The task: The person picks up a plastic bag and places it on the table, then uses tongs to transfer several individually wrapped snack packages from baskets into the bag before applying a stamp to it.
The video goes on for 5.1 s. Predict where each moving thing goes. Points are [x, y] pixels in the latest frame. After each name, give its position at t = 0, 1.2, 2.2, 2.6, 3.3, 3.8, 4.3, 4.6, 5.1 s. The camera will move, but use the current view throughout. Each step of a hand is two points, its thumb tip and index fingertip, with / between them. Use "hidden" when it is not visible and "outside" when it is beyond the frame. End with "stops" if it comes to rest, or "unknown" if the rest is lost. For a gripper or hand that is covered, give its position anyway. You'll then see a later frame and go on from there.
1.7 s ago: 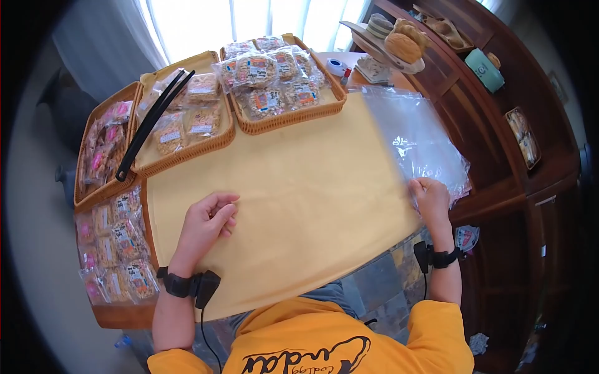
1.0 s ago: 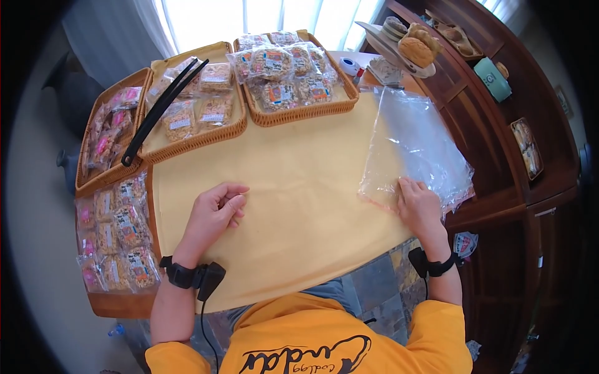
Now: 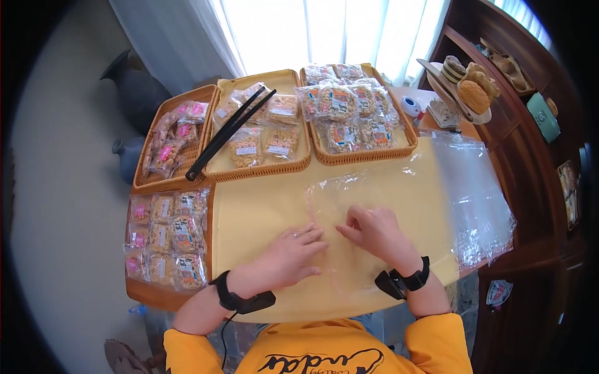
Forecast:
clear plastic bag: [376, 224] [382, 215] [387, 224] [386, 220] [393, 222] [399, 217] [394, 215] [388, 214] [385, 216]
black tongs: [227, 130] [278, 120] [271, 164] [242, 242] [343, 218] [351, 208] [291, 239] [233, 137] [265, 124]
round wrapped snack with colorful label: [335, 101] [337, 103] [336, 139] [316, 210] [396, 187] [414, 181] stops
left hand: [316, 266]/[323, 243] [265, 126]/[262, 127] [246, 179]/[244, 185] [220, 256]/[222, 258] [331, 230]/[331, 239] [338, 219]/[333, 225] [254, 243]/[255, 242] [215, 156]/[220, 160] [257, 129]/[255, 137]
right hand: [341, 227]/[353, 225] [346, 219]/[354, 222] [348, 217]/[357, 221] [350, 211]/[358, 217] [334, 234]/[342, 236] [345, 219]/[357, 225] stops

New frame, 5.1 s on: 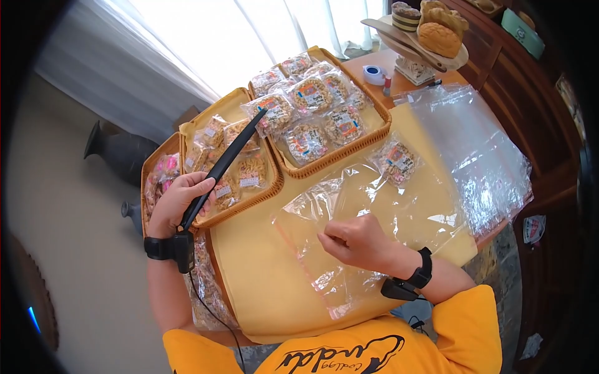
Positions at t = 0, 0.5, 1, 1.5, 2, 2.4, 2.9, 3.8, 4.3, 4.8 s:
clear plastic bag: [367, 223] [368, 220] [376, 226] [386, 219] [391, 214] [386, 220] [388, 215] [374, 216] stops
black tongs: [220, 168] [206, 228] [265, 277] [353, 227] [375, 215] [324, 254] [374, 221] [204, 196] [251, 146] [260, 133]
round wrapped snack with colorful label: [271, 113] [245, 165] [311, 237] [404, 184] [422, 179] [421, 190] [422, 176] [415, 180] stops
round wrapped snack with colorful label: [310, 95] [310, 95] [310, 95] [310, 95] [310, 95] [310, 95] [310, 95] [310, 95] [322, 91] [327, 90]
left hand: [213, 178]/[216, 184] [198, 246]/[203, 250] [248, 298]/[253, 296] [330, 254]/[333, 259] [340, 247]/[341, 249] [314, 267]/[315, 265] [342, 244]/[343, 251] [195, 223]/[202, 214] [244, 155]/[247, 160] [258, 140]/[258, 147]

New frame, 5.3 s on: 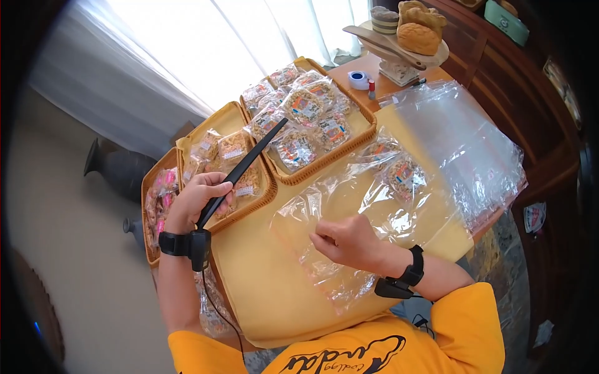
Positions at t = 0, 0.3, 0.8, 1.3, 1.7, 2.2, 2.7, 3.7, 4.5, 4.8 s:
clear plastic bag: [361, 217] [361, 216] [362, 216] [362, 222] [359, 229] [375, 218] [378, 219] [342, 235] stops
black tongs: [238, 173] [239, 175] [251, 162] [211, 283] [268, 297] [347, 242] [374, 240] [187, 248] [214, 222] [222, 214]
round wrapped snack with colorful label: [303, 107] [304, 111] [306, 114] [243, 238] [313, 265] [399, 217] [433, 211] [421, 213] stops
left hand: [230, 183]/[232, 188] [231, 186]/[233, 189] [245, 172]/[246, 176] [207, 304]/[212, 302] [258, 318]/[262, 312] [320, 277]/[322, 278] [337, 271]/[337, 272] [187, 268]/[191, 261] [215, 226]/[221, 229] [224, 216]/[230, 218]
right hand: [315, 236]/[326, 238] [314, 236]/[327, 239] [316, 236]/[328, 240] [314, 236]/[326, 237] [309, 241]/[323, 243] [303, 245]/[312, 244] [304, 239]/[314, 240] [307, 242]/[320, 246] [307, 244]/[321, 248] unknown

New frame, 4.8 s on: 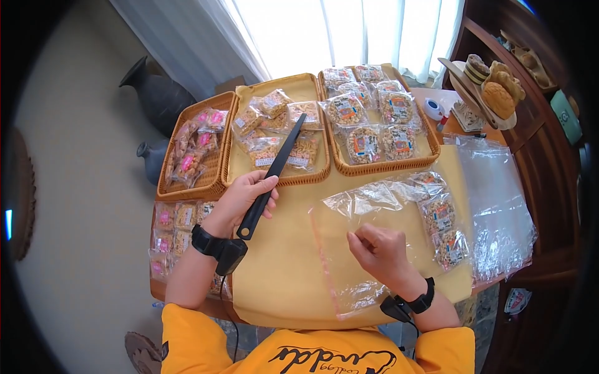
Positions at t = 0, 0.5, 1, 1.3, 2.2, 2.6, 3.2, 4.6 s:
clear plastic bag: [386, 238] [386, 239] [385, 244] [394, 236] [398, 234] [397, 232] [386, 238] [387, 237]
black tongs: [272, 175] [260, 194] [259, 277] [292, 246] [325, 242] [332, 235] [225, 199] [251, 193]
square wrapped snack with white label: [304, 115] [294, 130] [316, 263] [349, 216] [397, 200] [403, 196] stops
left hand: [275, 177]/[277, 182] [256, 203]/[263, 207] [238, 291]/[244, 290] [285, 258]/[285, 262] [310, 257]/[311, 258] [322, 247]/[323, 248] [214, 214]/[221, 201] [245, 195]/[249, 206]

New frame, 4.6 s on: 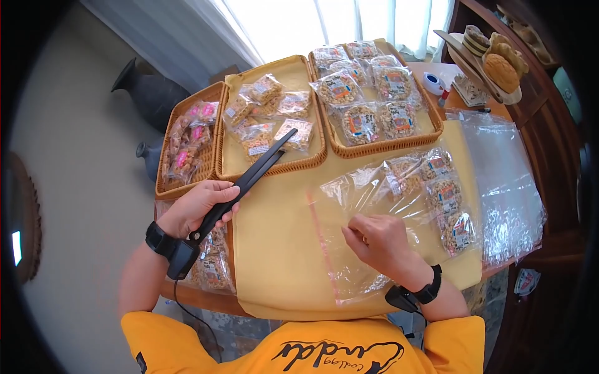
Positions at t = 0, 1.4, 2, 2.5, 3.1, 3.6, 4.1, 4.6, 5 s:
clear plastic bag: [389, 223] [405, 218] [404, 219] [395, 221] [390, 220] stops
black tongs: [243, 185] [336, 231] [327, 241] [248, 237] [207, 116] [219, 111] [202, 122] [228, 106] [243, 104]
square wrapped snack with white label: [295, 135] [410, 214] [414, 218] stops
square wrapped snack with white label: [265, 89] [265, 89] [265, 89] [265, 89] [265, 89] [265, 89] [265, 90] [291, 83] [293, 80]
left hand: [238, 187]/[243, 198] [327, 238]/[330, 238] [314, 251]/[309, 256] [224, 243]/[232, 239] [207, 123]/[209, 125] [211, 117]/[216, 121] [197, 123]/[199, 132] [222, 106]/[224, 113] [237, 106]/[239, 115]

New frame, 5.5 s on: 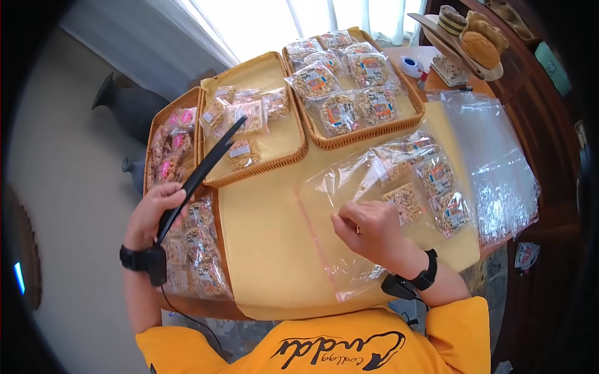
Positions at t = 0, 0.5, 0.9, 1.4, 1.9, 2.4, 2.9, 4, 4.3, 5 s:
clear plastic bag: [382, 210] [391, 215] [398, 214] [403, 209] [402, 208] [402, 207] [404, 214] [387, 214] stops
black tongs: [197, 178] [279, 281] [295, 274] [352, 277] [336, 270] [341, 275] [352, 263] [352, 252] [331, 262] [328, 256]
square wrapped snack with white label: [248, 117] [334, 237] [373, 237] [414, 235] [427, 235] [435, 234] hidden [428, 236] stops
left hand: [186, 191]/[189, 200] [253, 301]/[256, 303] [275, 295]/[281, 293] [330, 293]/[331, 290] [315, 287]/[315, 285] [319, 291]/[318, 290] [324, 283]/[326, 282] [327, 271]/[330, 270] [307, 281]/[310, 279] [311, 271]/[313, 275]
right hand: [339, 216]/[351, 223] [337, 219]/[348, 220] [339, 220]/[350, 219] [338, 222]/[351, 224] [335, 222]/[350, 229] [335, 223]/[351, 229] [420, 225]/[425, 223] [459, 219]/[465, 201] [455, 218]/[459, 202] [352, 258]/[354, 231]

